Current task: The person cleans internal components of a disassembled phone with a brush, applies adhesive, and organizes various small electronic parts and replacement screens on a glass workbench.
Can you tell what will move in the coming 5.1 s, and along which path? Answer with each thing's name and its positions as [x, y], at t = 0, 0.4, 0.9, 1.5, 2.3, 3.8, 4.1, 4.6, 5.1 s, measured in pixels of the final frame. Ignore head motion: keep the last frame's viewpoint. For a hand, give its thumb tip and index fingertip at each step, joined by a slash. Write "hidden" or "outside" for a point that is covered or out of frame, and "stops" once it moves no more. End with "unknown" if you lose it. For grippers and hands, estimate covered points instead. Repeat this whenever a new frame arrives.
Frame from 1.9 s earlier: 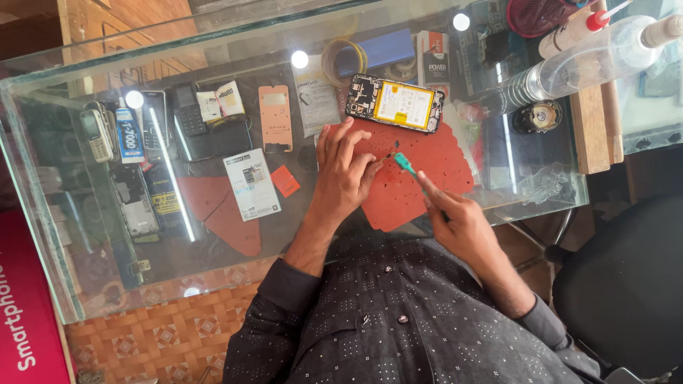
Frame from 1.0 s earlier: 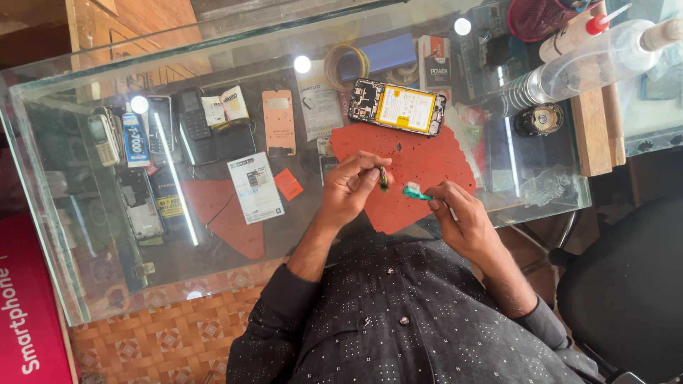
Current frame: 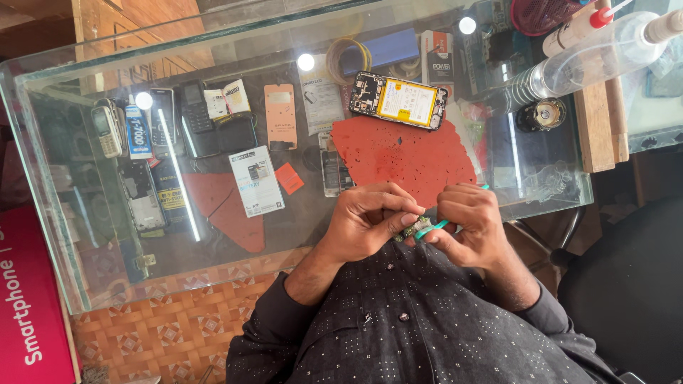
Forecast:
teal toothbrush: [446, 221] [439, 226] [442, 220] [455, 209] [443, 212] [455, 198] stops
small green circuit board: [413, 227] [416, 226] [414, 218] [411, 204] [410, 203] [414, 192] stops
left hand: [410, 219]/[418, 213] [416, 215]/[421, 212] [415, 210]/[421, 204] [405, 200]/[413, 191] [408, 197]/[412, 192] [392, 179]/[426, 184] [401, 183]/[430, 187] [403, 183]/[432, 184] [405, 191]/[428, 188]
right hand: [421, 237]/[458, 229] [417, 244]/[448, 232] [416, 236]/[450, 227] [424, 213]/[460, 221] [411, 223]/[448, 221] [416, 205]/[452, 209] [422, 201]/[461, 208] [419, 201]/[447, 202] [417, 204]/[458, 210]

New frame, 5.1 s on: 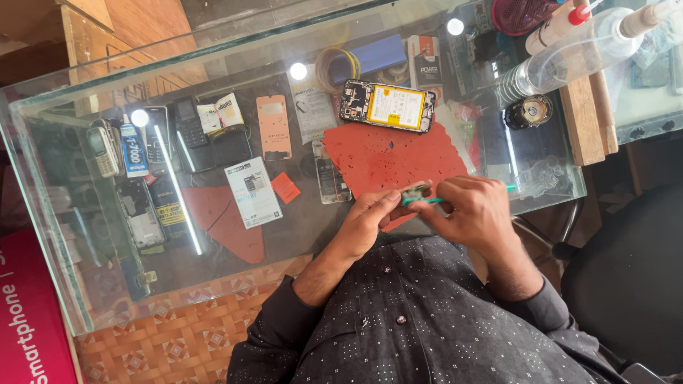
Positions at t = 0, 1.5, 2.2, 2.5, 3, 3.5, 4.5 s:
teal toothbrush: [448, 197] [458, 197] [453, 201] [478, 197] [466, 217] stops
small green circuit board: [410, 195] [406, 197] [412, 201] [409, 202] [423, 215] stops
left hand: [396, 193]/[420, 189] [393, 199]/[410, 194] [404, 205]/[417, 193] [399, 210]/[408, 195] [404, 226]/[418, 214] stops
right hand: [408, 206]/[449, 210] [421, 205]/[465, 211] [416, 209]/[457, 213] [443, 200]/[478, 206] [418, 228]/[471, 225] [421, 229]/[470, 225] [422, 225]/[463, 219]

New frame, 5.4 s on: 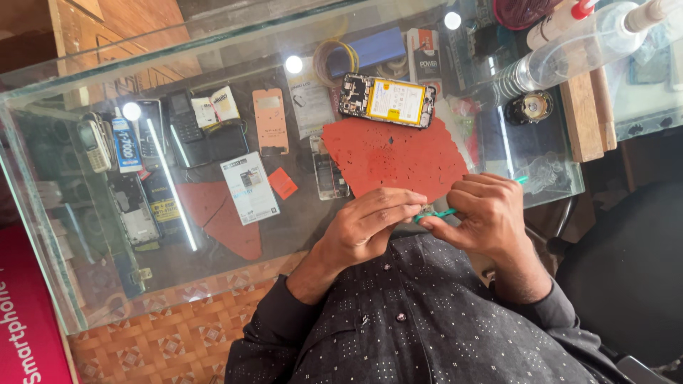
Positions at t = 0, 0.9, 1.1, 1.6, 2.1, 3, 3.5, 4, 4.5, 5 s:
teal toothbrush: [461, 208] [467, 215] [466, 215] [466, 213] [459, 214] [466, 214] [454, 236] [454, 235] [455, 230] [450, 227]
small green circuit board: [425, 208] [428, 214] [428, 214] [429, 216] [429, 215] [396, 212] [433, 227] [434, 232] [435, 227] [431, 222]
left hand: [404, 216]/[415, 207] [405, 224]/[421, 214] [404, 224]/[421, 214] [403, 226]/[420, 217] [402, 224]/[422, 213] [391, 202]/[402, 183] [433, 231]/[439, 205] [434, 233]/[434, 224] [434, 228]/[434, 221] [431, 220]/[433, 214]
right hand: [420, 216]/[463, 213] [416, 231]/[473, 224] [416, 229]/[469, 222] [420, 230]/[473, 221] [415, 233]/[460, 220] [436, 240]/[455, 220] [442, 274]/[455, 237] [436, 269]/[454, 234] [432, 262]/[454, 231] [422, 258]/[452, 228]

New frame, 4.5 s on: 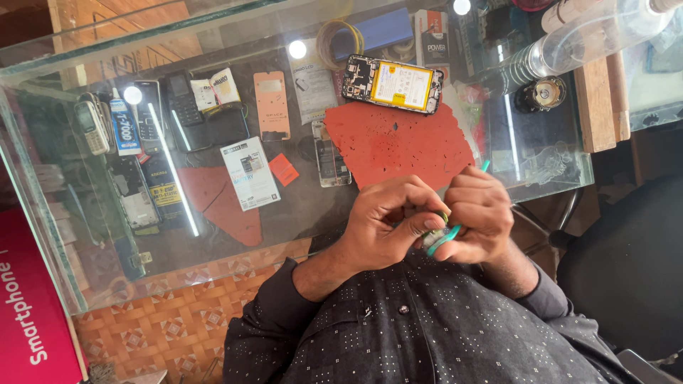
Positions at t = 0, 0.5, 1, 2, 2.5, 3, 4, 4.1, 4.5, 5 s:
teal toothbrush: [459, 223] [454, 220] [457, 210] [467, 199] [470, 183] outside hidden hidden hidden hidden
small green circuit board: [439, 220] [435, 214] [426, 208] [416, 198] [414, 195] [385, 170] [418, 120] [418, 125] [444, 125] [461, 117]
left hand: [438, 220]/[437, 213] [434, 212]/[436, 206] [425, 202]/[429, 200] [419, 184]/[425, 184] [417, 181]/[424, 183] [387, 152]/[395, 149] [413, 127]/[419, 113] [415, 131]/[420, 118] [396, 106]/[397, 102] [402, 123]/[416, 60]
right hand: [434, 255]/[457, 224] [424, 251]/[455, 220] [420, 241]/[458, 215] [420, 221]/[469, 208] [425, 198]/[468, 188] outside [499, 56]/[501, 38] [454, 109]/[448, 94] [457, 120]/[456, 120] [463, 122]/[464, 109]

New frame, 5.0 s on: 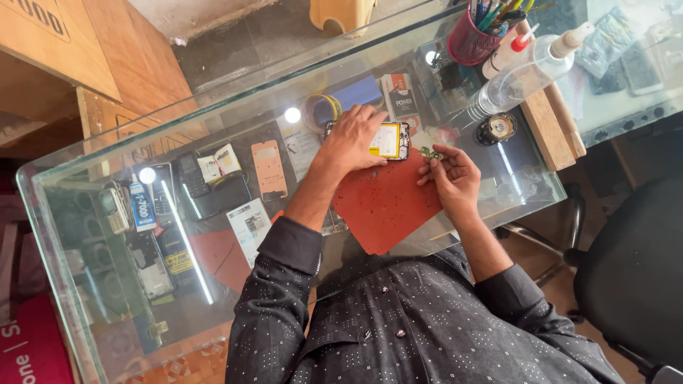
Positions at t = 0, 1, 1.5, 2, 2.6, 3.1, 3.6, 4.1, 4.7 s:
small green circuit board: [431, 155] [428, 164] [417, 161] [414, 166] [407, 169] [403, 169] stops
opened smartphone with yellow-edged battery: [369, 140] [391, 204] [394, 205] [395, 206] [393, 206] stops
left hand: [381, 166]/[384, 112] [390, 164]/[398, 167] [388, 169]/[399, 168] [390, 169]/[401, 168] [390, 169]/[401, 167] [390, 171]/[401, 169] [392, 173]/[401, 171] [399, 174]/[403, 172] [396, 176]/[404, 172]
right hand: [434, 159]/[433, 147] [434, 166]/[431, 157] [423, 164]/[420, 156] [421, 166]/[419, 160] [418, 169]/[417, 164] [412, 167]/[413, 163] stops

